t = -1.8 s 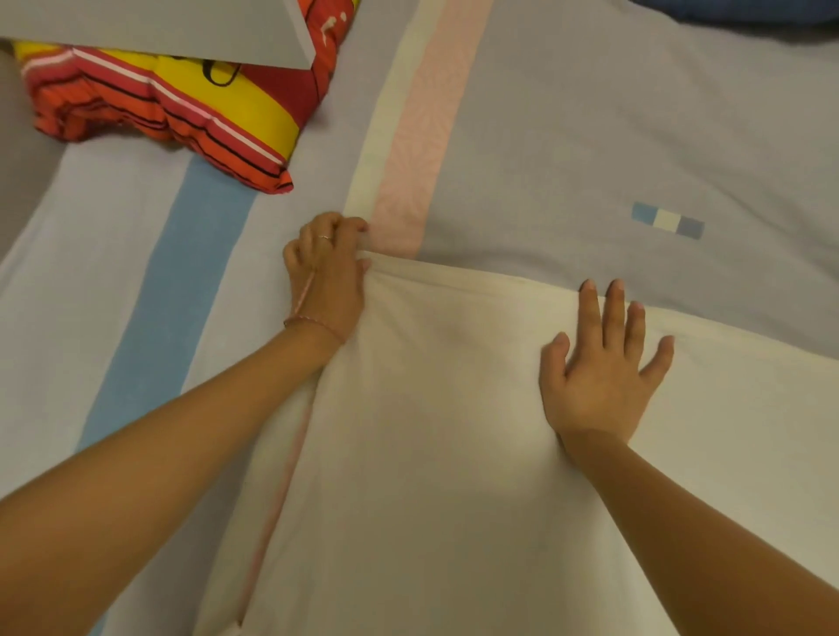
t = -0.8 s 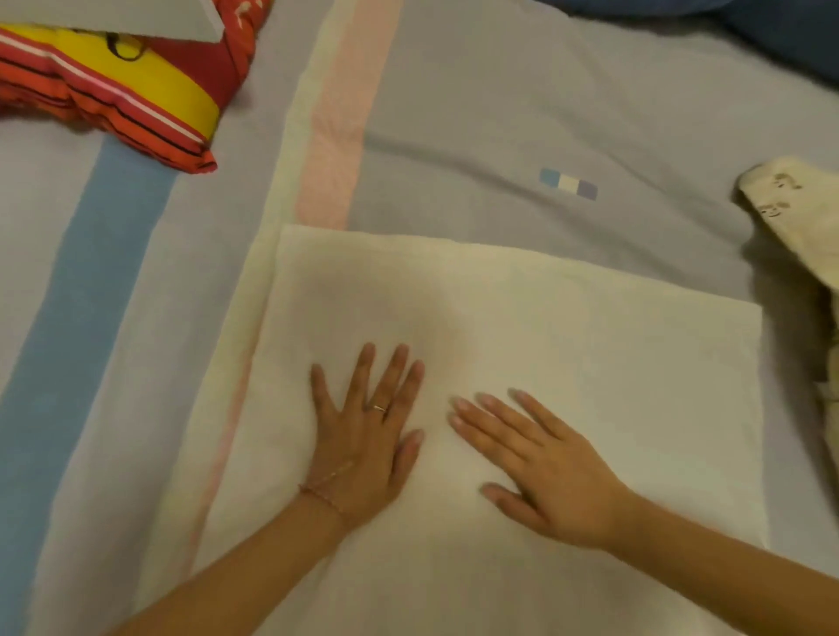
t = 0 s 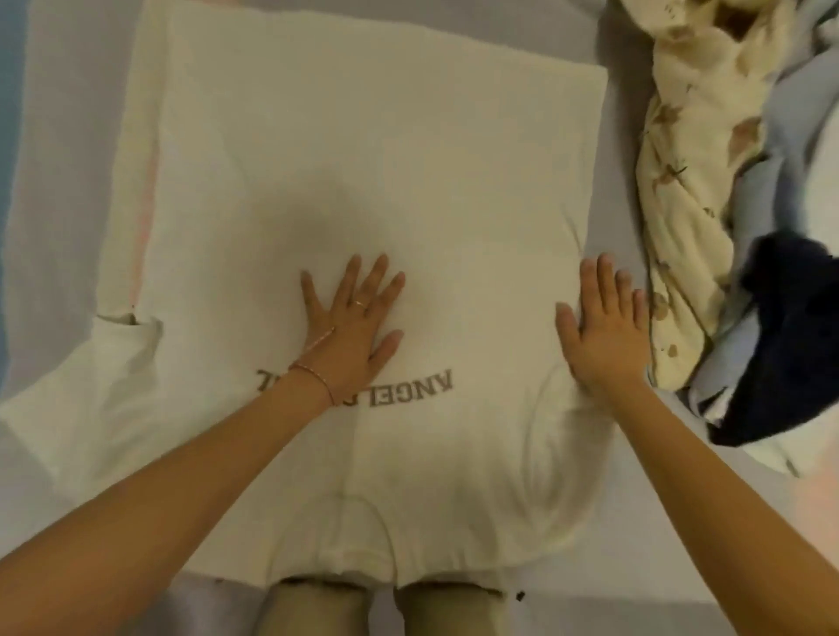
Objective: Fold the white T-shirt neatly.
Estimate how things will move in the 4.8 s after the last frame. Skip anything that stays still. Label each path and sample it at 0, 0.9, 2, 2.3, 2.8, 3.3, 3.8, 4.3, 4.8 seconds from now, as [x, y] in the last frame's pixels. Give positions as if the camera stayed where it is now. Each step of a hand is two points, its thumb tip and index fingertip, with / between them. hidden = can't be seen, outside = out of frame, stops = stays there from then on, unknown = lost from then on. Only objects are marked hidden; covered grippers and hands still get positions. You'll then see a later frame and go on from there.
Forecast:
white printed T-shirt: [361, 288] [377, 335] [362, 350] [356, 344] [355, 340] [355, 340] [355, 340] [375, 296] [360, 301]
left hand: [400, 326]/[398, 273] [554, 618]/[547, 593] [399, 491]/[384, 487] [390, 489]/[375, 483] [483, 523]/[424, 444] [481, 529]/[414, 434] [408, 517]/[392, 447] [88, 414]/[61, 412] [201, 498]/[195, 440]
right hand: [566, 303]/[596, 263] [659, 479]/[660, 472] [506, 384]/[510, 376] [479, 379]/[476, 373] [460, 507]/[429, 450] [460, 390]/[464, 333] [460, 515]/[513, 466] [252, 451]/[234, 404] [303, 381]/[261, 380]

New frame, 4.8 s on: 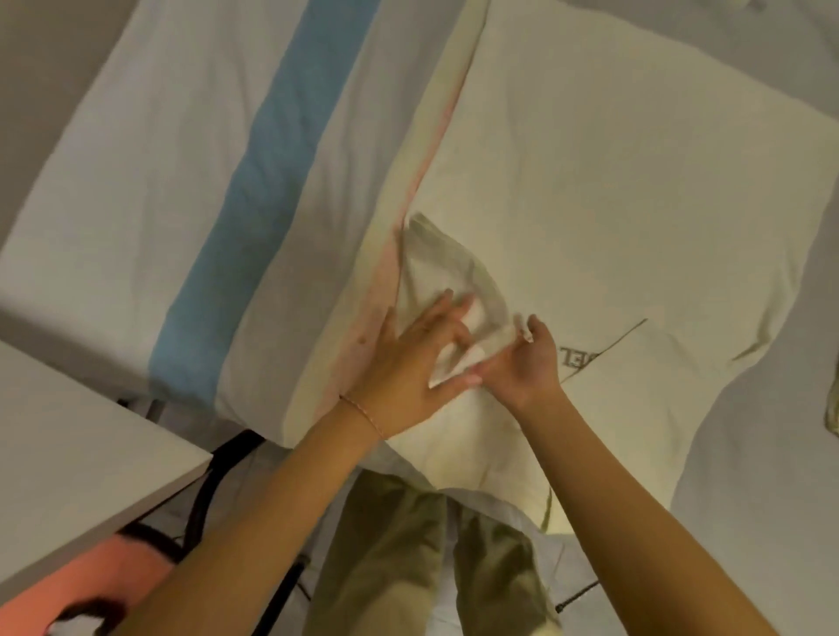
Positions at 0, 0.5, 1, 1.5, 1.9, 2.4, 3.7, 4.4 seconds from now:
white printed T-shirt: [596, 262] [596, 266] [585, 274] [593, 277] [579, 362] [576, 334] [575, 311] [598, 290]
left hand: [484, 369]/[479, 324] [388, 420]/[402, 404] [373, 445]/[439, 386] [412, 409]/[422, 388] [354, 475]/[368, 485] [459, 235]/[476, 230] [551, 151]/[551, 139] [544, 325]/[558, 280]
right hand: [522, 315]/[478, 306] [528, 372]/[541, 348] [564, 532]/[609, 466] [675, 505]/[634, 478] outside/[681, 620] [770, 382]/[763, 371] [716, 233]/[715, 205] [613, 336]/[629, 294]

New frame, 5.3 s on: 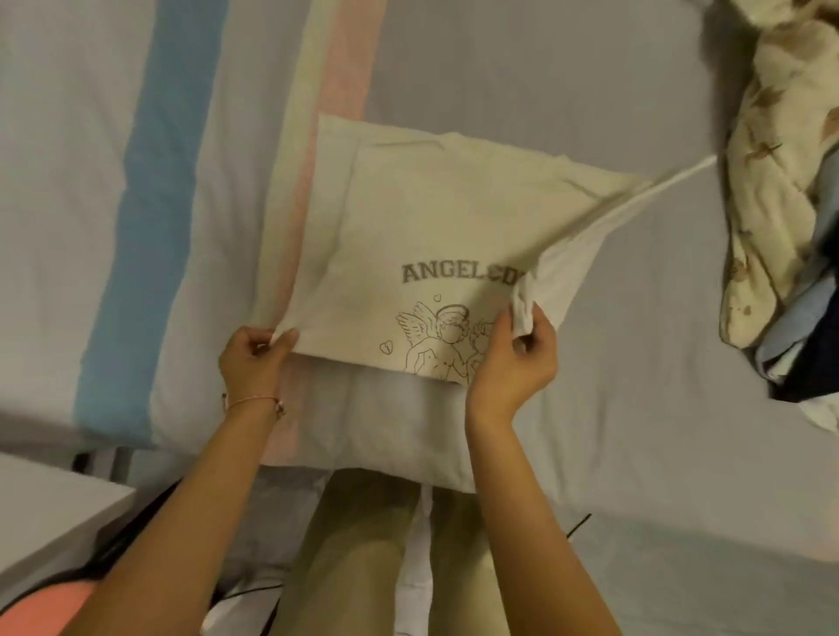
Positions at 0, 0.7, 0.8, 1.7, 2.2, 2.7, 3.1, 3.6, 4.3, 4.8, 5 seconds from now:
white printed T-shirt: [459, 256] [393, 241] [394, 244] [388, 247] [361, 122] [314, 81] [333, 297] [329, 304] stops
left hand: [295, 329]/[278, 340] [323, 319]/[319, 345] [321, 325]/[327, 336] [293, 318]/[282, 316] [120, 12]/[125, 23] [180, 154]/[170, 162] [214, 391]/[203, 390] [214, 390]/[210, 387] [232, 364]/[199, 346] [298, 322]/[250, 287] [316, 221]/[299, 178]
right hand: [508, 312]/[517, 301] [325, 351]/[312, 323] [346, 354]/[336, 317] [462, 353]/[440, 331] outside [437, 198]/[400, 152] [359, 434]/[354, 402] [288, 180]/[296, 178] [255, 232]/[242, 190] [344, 243]/[346, 187] [360, 259]/[360, 206]

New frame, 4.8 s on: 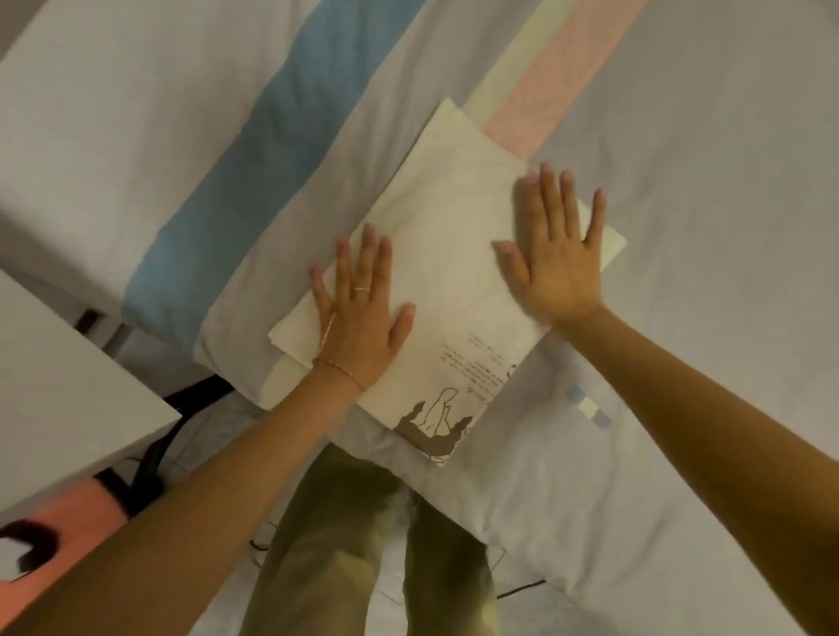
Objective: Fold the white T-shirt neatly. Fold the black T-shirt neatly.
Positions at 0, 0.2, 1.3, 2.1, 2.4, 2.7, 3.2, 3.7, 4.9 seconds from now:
left hand: [411, 299]/[380, 238] [475, 199]/[481, 144] [677, 532]/[731, 420] [833, 609]/[831, 528] outside unknown
right hand: [500, 238]/[530, 178] [499, 260]/[528, 204] outside outside unknown

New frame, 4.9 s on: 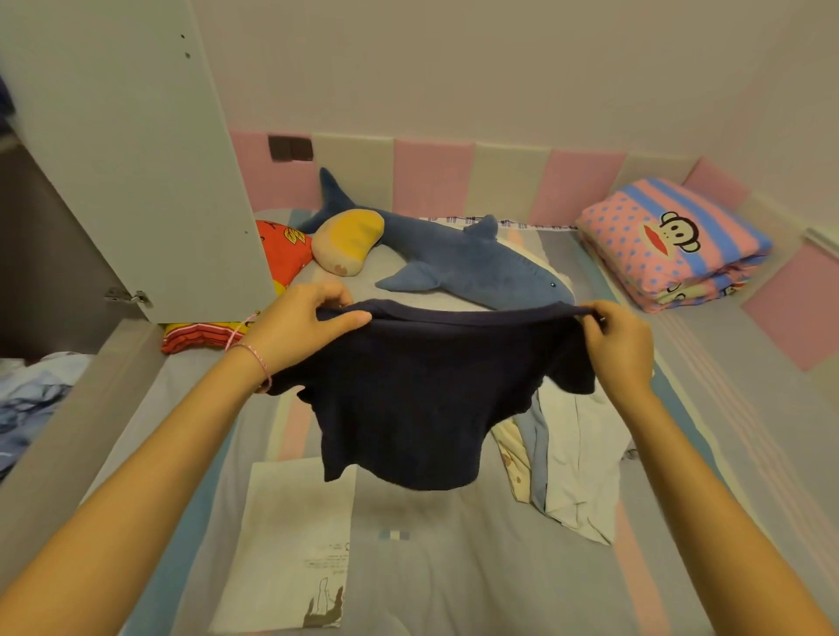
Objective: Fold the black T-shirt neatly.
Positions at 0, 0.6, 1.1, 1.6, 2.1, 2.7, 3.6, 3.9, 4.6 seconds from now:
black T-shirt: [426, 387] [437, 374] [450, 468] [456, 386] [451, 396] [430, 525] [429, 498] stops
left hand: [365, 312]/[352, 315] [332, 297]/[326, 311] [344, 450]/[349, 435] [340, 322]/[341, 324] [331, 443]/[354, 443] [368, 532]/[366, 522] [371, 431]/[379, 423] [414, 435]/[413, 426] [418, 429]/[415, 426]
right hand: [590, 311]/[577, 305] [575, 311]/[580, 333] [559, 455]/[576, 439] [592, 356]/[586, 351] [566, 464]/[553, 454] [497, 521]/[498, 519] [470, 436]/[464, 422] [435, 438]/[436, 426] [435, 430]/[440, 430]

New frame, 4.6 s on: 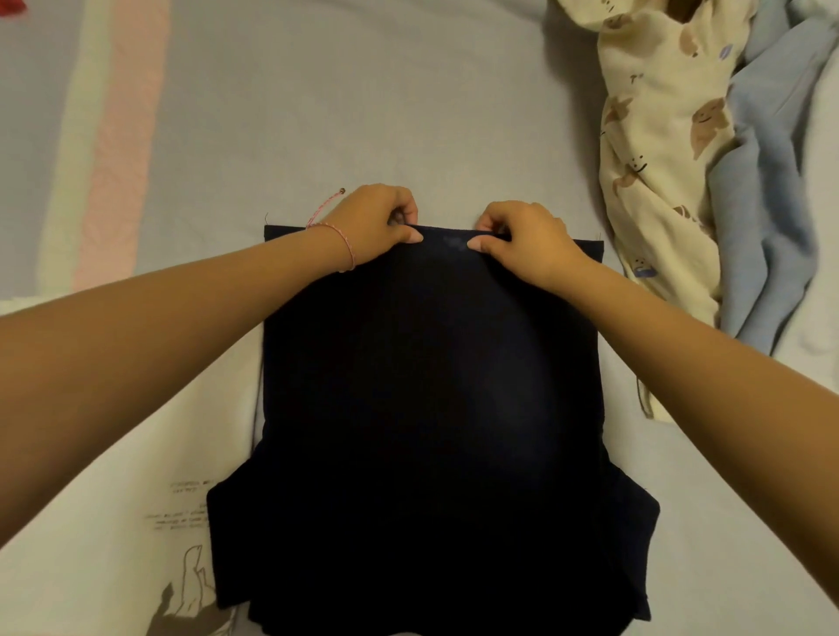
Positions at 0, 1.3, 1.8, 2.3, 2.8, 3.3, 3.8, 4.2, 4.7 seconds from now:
black T-shirt: [435, 433] [427, 443] [427, 443] [442, 452] [426, 436] [424, 429] [423, 425] [425, 424] [423, 418]
left hand: [422, 232]/[413, 224] [383, 285]/[365, 223] [383, 434]/[371, 366] [538, 609]/[511, 619] [546, 541]/[526, 502] [499, 523]/[483, 498] [485, 510]/[479, 514] [529, 535]/[503, 496] outside/[499, 493]
right hand: [466, 236]/[477, 238] [470, 326]/[473, 266] [590, 454]/[618, 415] [632, 536]/[640, 524] [581, 485]/[561, 423] [573, 464]/[575, 449] [565, 441]/[575, 438] [567, 472]/[566, 461] [537, 489]/[572, 427]

